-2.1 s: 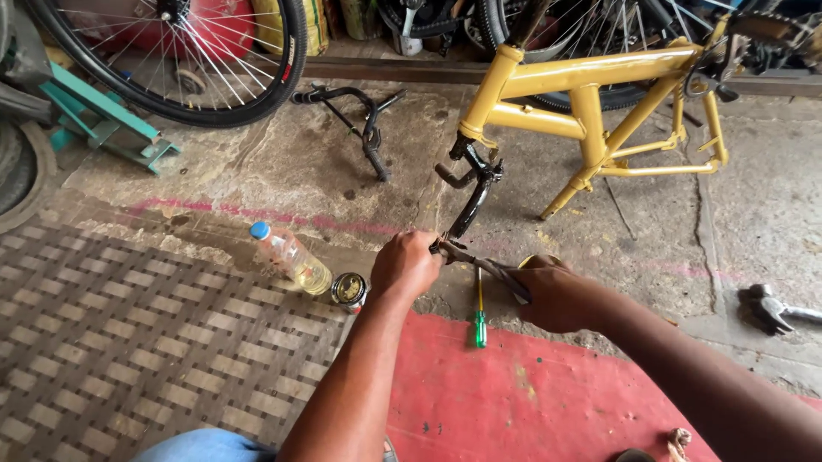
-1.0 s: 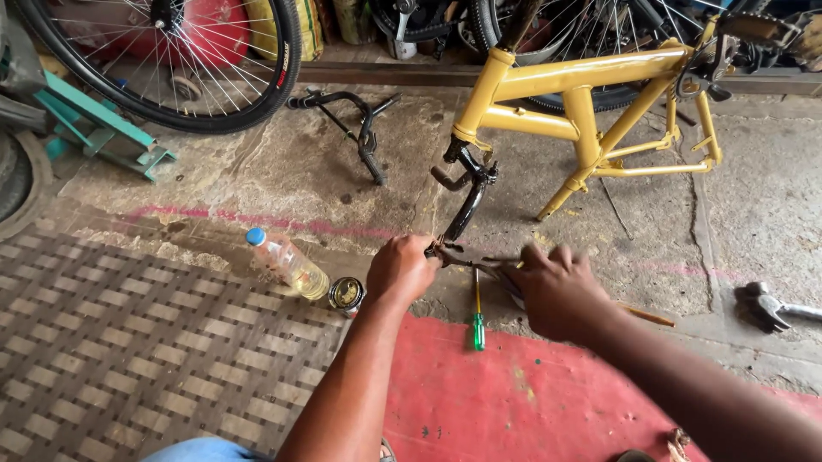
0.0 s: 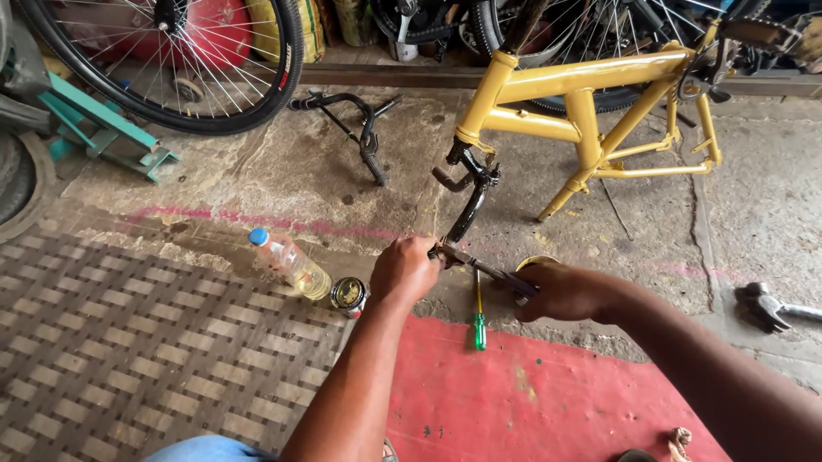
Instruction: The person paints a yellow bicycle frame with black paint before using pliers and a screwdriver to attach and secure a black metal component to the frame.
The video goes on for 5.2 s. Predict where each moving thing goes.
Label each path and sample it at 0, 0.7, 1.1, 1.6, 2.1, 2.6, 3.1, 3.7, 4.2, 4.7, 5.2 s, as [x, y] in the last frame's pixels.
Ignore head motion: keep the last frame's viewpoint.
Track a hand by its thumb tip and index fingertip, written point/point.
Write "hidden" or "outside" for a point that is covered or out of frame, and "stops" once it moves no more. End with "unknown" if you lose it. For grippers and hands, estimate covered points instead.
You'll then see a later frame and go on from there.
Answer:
blue-handled pliers: [488, 269] [488, 263] [503, 325] [510, 353] [510, 353] [510, 353] [510, 353] [510, 353] [510, 353] [510, 353] [508, 345]
left hand: [437, 263]/[436, 256] [437, 263]/[435, 255] [452, 258]/[440, 251] [446, 273]/[444, 243] [445, 274]/[444, 244] [448, 272]/[446, 244] [446, 272]/[446, 243] [444, 276]/[443, 240] [444, 274]/[444, 240] [449, 265]/[430, 243] [446, 279]/[439, 269]
right hand: [527, 315]/[511, 293] [536, 293]/[511, 267] [508, 366]/[511, 336] [501, 282]/[508, 283] [457, 257]/[461, 251] [457, 258]/[463, 254] [458, 255]/[464, 255] [453, 255]/[467, 250] [452, 256]/[466, 250] [503, 308]/[518, 301] [516, 367]/[530, 360]

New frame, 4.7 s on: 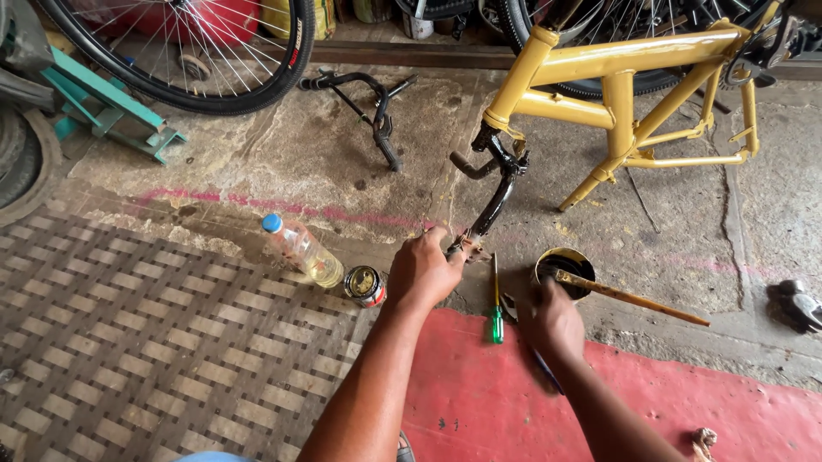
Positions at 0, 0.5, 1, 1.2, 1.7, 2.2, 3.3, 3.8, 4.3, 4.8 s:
blue-handled pliers: [532, 346] [528, 338] [520, 365] [440, 369] [468, 373] [454, 340] [562, 346] [526, 328] [555, 338] [474, 325]
yellow bicycle frame with black handlebar: [618, 105] [622, 106] [625, 110] [623, 107] [630, 108] [631, 111] [636, 104] [633, 104] [632, 109] [641, 101]
left hand: [464, 252]/[444, 229] [463, 269]/[454, 257] [456, 275]/[468, 262] [454, 269]/[466, 270] [455, 266]/[462, 259] [452, 268]/[463, 267] [451, 234]/[463, 258] [444, 231]/[453, 264] [484, 265]/[461, 272] [451, 235]/[462, 258]
right hand: [520, 298]/[536, 290] [531, 357]/[544, 349] [483, 340]/[498, 338] [443, 355]/[460, 335] [441, 341]/[463, 326] [428, 333]/[447, 315] [473, 322]/[505, 306] [446, 326]/[465, 314] [479, 326]/[502, 316] [438, 342]/[463, 325]

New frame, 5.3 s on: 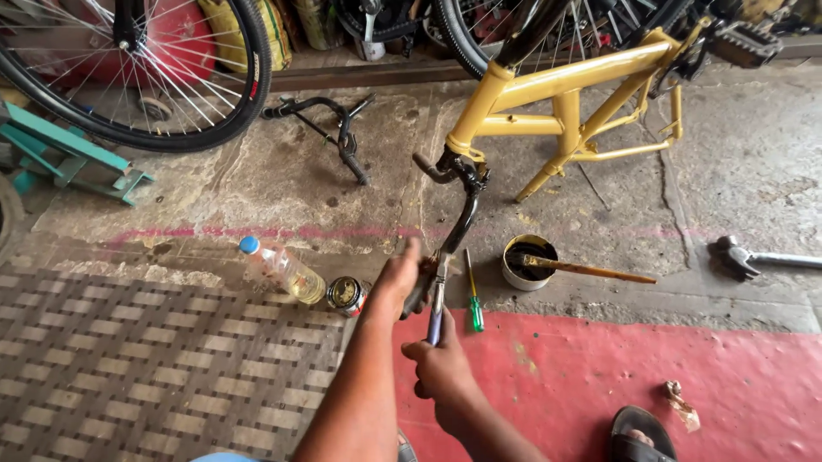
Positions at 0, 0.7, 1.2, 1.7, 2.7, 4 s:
blue-handled pliers: [437, 308] [517, 299] [459, 310] [500, 273] [493, 275] [500, 267]
yellow bicycle frame with black handlebar: [566, 117] [554, 113] [554, 112] [553, 113] [542, 114] [507, 95]
left hand: [414, 237]/[431, 270] [424, 234]/[437, 261] [427, 235]/[440, 263] [457, 271]/[436, 273] [440, 278]/[435, 270] [424, 247]/[418, 249]
right hand: [414, 343]/[432, 315] [465, 315]/[512, 296] [431, 328]/[462, 297] [477, 307]/[500, 268] [503, 317]/[507, 300] [480, 295]/[488, 291]

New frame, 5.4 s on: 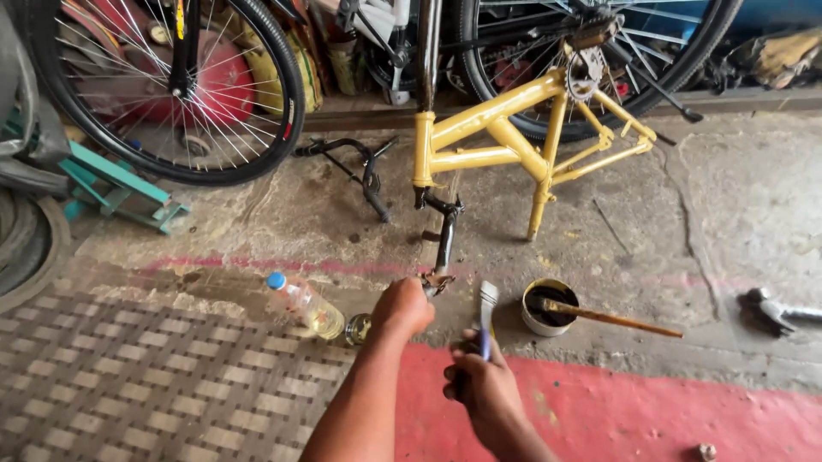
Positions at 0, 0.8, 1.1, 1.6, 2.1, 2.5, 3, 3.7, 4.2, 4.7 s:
blue-handled pliers: [485, 329] [530, 285] [551, 238] [426, 314] [465, 267] [474, 272] [431, 321] [443, 277] [423, 308] [428, 247]
yellow bicycle frame with black handlebar: [514, 141] [514, 140] [506, 144] [500, 148] [494, 143] [498, 147] [485, 152] [489, 145] [490, 143] [483, 146]
left hand: [421, 301]/[419, 297] [435, 280]/[421, 300] [433, 286]/[418, 307] [398, 278]/[414, 297] [395, 277]/[406, 292] [399, 280]/[405, 290] [396, 278]/[402, 289] [401, 284]/[403, 291] stops
right hand: [459, 350]/[468, 333] [499, 317]/[527, 289] [516, 280]/[520, 270] [453, 309]/[433, 310] [476, 282]/[487, 260] [448, 307]/[460, 280] [459, 295]/[461, 273] [454, 300]/[460, 269] [439, 307]/[442, 280] [438, 277]/[439, 242]

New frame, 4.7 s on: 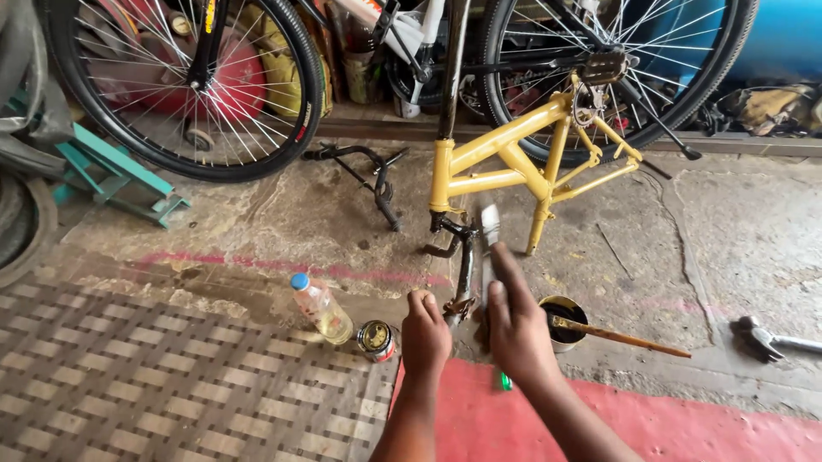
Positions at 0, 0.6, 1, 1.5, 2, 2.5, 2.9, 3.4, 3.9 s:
blue-handled pliers: [489, 254] [454, 317] [547, 343] [503, 419] stops
green-handled screwdriver: [505, 379] [505, 379] [505, 379] [505, 379] [535, 346] [485, 288] [474, 285] [504, 306] [500, 349]
left hand: [431, 295]/[431, 296] [446, 310]/[438, 306] [472, 327]/[457, 316] [479, 341]/[471, 317] [474, 332]/[466, 309] [467, 330]/[467, 314] [463, 324]/[467, 312] [468, 337]/[452, 304] [469, 333]/[450, 301]
right hand: [489, 284]/[489, 251] [462, 310]/[452, 297] [532, 376]/[541, 367] [504, 408]/[503, 383] [550, 371]/[549, 356] [496, 310]/[507, 299] [463, 293]/[487, 308] [487, 313]/[480, 319] [520, 358]/[513, 337]

